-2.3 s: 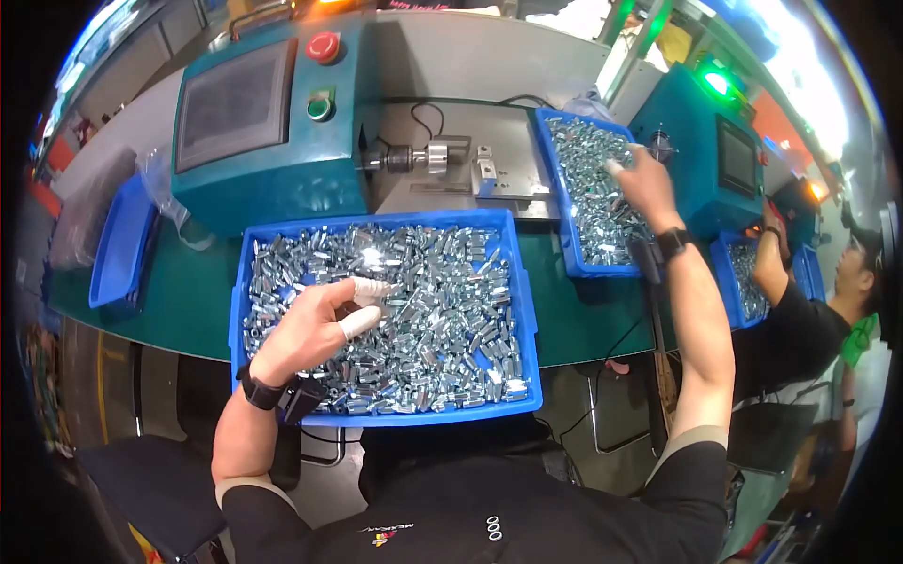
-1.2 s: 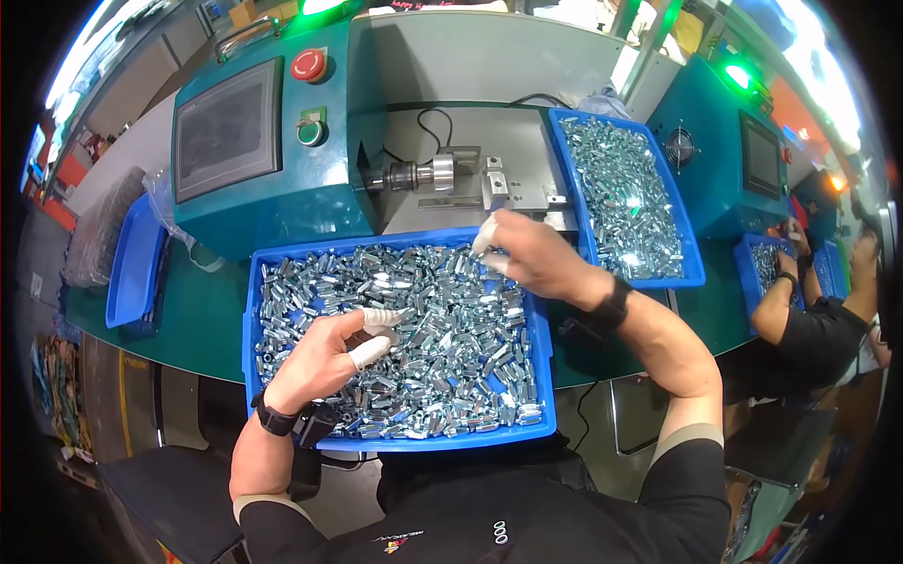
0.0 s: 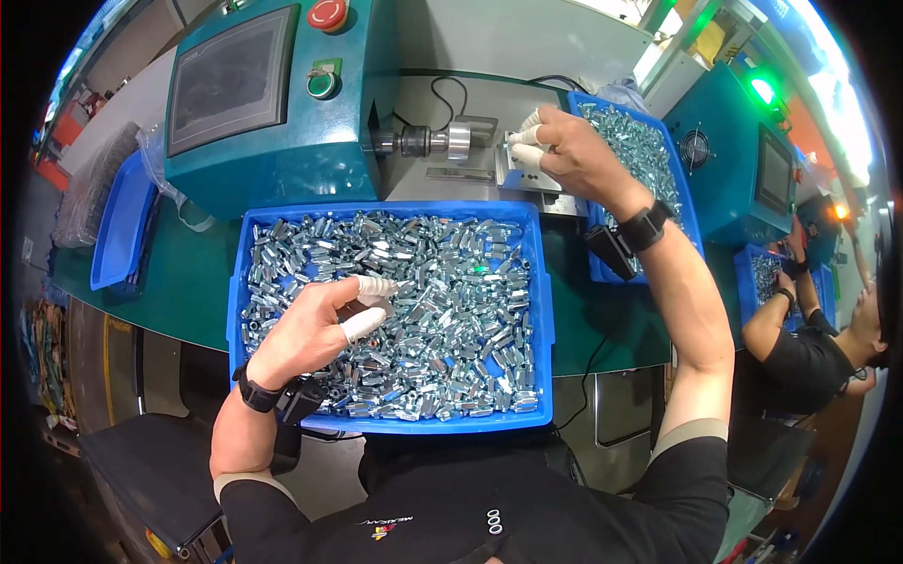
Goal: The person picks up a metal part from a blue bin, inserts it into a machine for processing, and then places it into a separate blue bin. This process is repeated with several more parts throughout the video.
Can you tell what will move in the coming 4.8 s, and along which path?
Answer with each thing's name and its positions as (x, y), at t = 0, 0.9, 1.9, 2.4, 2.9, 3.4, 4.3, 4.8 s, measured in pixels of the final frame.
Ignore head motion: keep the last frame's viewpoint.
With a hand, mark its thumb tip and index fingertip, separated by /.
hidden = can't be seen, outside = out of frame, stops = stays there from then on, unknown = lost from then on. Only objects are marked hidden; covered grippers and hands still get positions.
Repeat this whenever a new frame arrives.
sliding metal fixture block: (511, 161) (492, 157) (477, 156) (514, 167) stops
small silver metal part: (511, 140) (501, 156) (486, 158) (510, 142) hidden hidden hidden hidden
small silver metal part: hidden hidden hidden hidden hidden (470, 246) (526, 138) (526, 141)
right hand: (520, 153)/(516, 141) (506, 173)/(498, 154) (499, 179)/(483, 155) (511, 145)/(520, 141) (572, 143)/(584, 117) (489, 270)/(480, 260) (530, 142)/(528, 132) (532, 147)/(529, 139)

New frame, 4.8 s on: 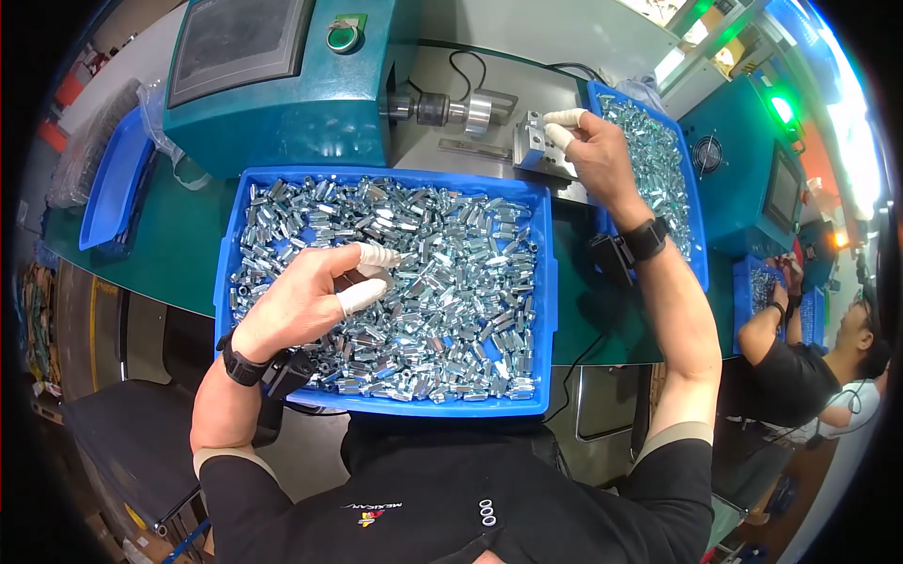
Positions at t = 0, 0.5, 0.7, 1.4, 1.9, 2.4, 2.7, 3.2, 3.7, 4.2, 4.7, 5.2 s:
sliding metal fixture block: (531, 141) (531, 141) (528, 144) (507, 135) (497, 133) (493, 132) (493, 132) (514, 134) (521, 138) (529, 143) stops
small silver metal part: (542, 124) (530, 125) (532, 127) (517, 132) (506, 133) (502, 134) (501, 132) hidden hidden hidden hidden hidden
right hand: (548, 130)/(545, 122) (539, 134)/(539, 122) (541, 142)/(541, 127) (523, 164)/(517, 139) (511, 169)/(499, 140) (513, 173)/(497, 139) (513, 167)/(497, 140) (513, 115)/(525, 110) (531, 113)/(542, 101) (577, 157)/(587, 144) (476, 267)/(483, 251) (506, 283)/(495, 264)

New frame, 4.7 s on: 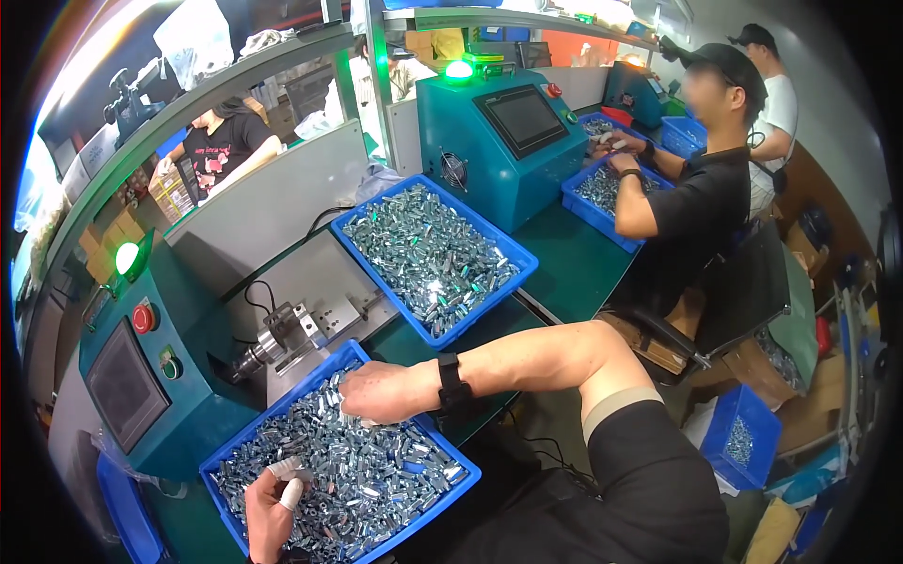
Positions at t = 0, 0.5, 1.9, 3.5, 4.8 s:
sliding metal fixture block: (310, 327) (310, 327) (310, 327) (291, 337) (290, 342)
small silver metal part: hidden (370, 405) (306, 307) (306, 323) (315, 323)
left hand: (295, 481)/(295, 465) (314, 484)/(310, 464) (305, 485)/(302, 466) (310, 484)/(307, 465) (305, 475)/(303, 455)
right hand: (368, 420)/(363, 407) (393, 414)/(375, 410) (312, 310)/(312, 305) (318, 333)/(306, 323) (319, 323)/(316, 326)

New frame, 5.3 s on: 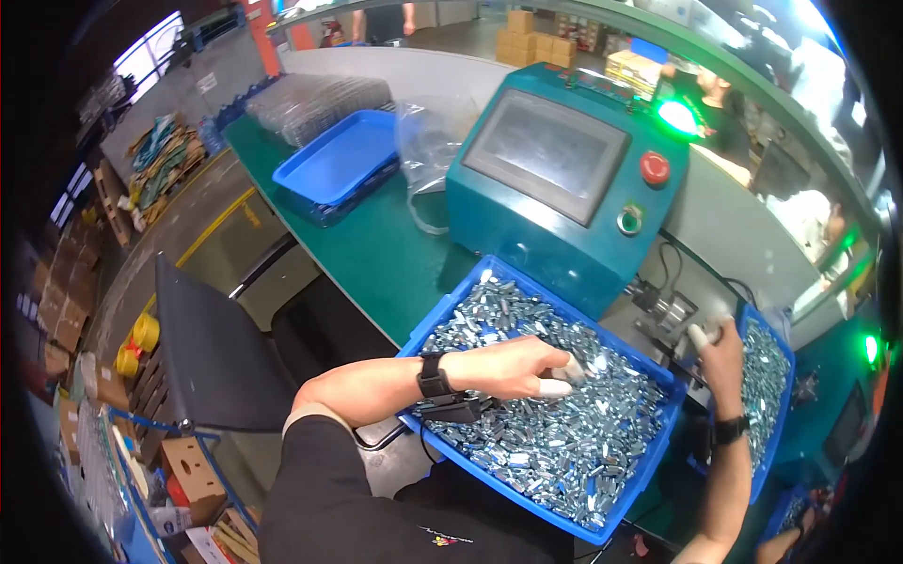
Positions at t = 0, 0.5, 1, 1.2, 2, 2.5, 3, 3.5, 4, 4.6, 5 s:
small silver metal part: hidden hidden hidden hidden (670, 382) (700, 329) (699, 329) (698, 330) (698, 336) (691, 341) (682, 334)
right hand: (700, 326)/(709, 324) (721, 349)/(739, 333) (700, 399)/(708, 381) (642, 403)/(644, 389) (671, 386)/(676, 378) (701, 333)/(703, 329) (704, 337)/(703, 332) (704, 337)/(704, 328) (698, 352)/(705, 333) (691, 352)/(686, 340) (683, 344)/(677, 333)

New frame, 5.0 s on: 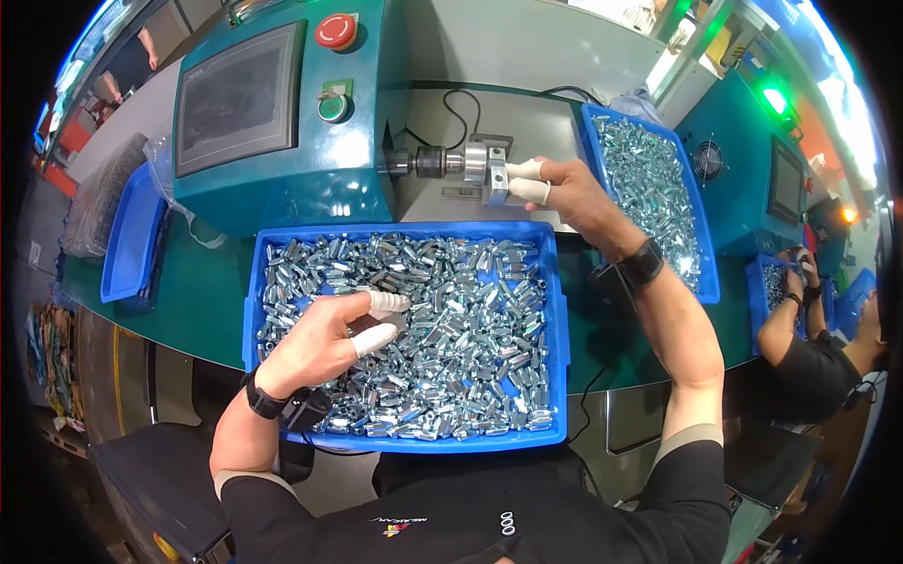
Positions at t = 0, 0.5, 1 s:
left hand: (393, 333)/(402, 306) (380, 332)/(393, 307) (314, 335)/(349, 246)

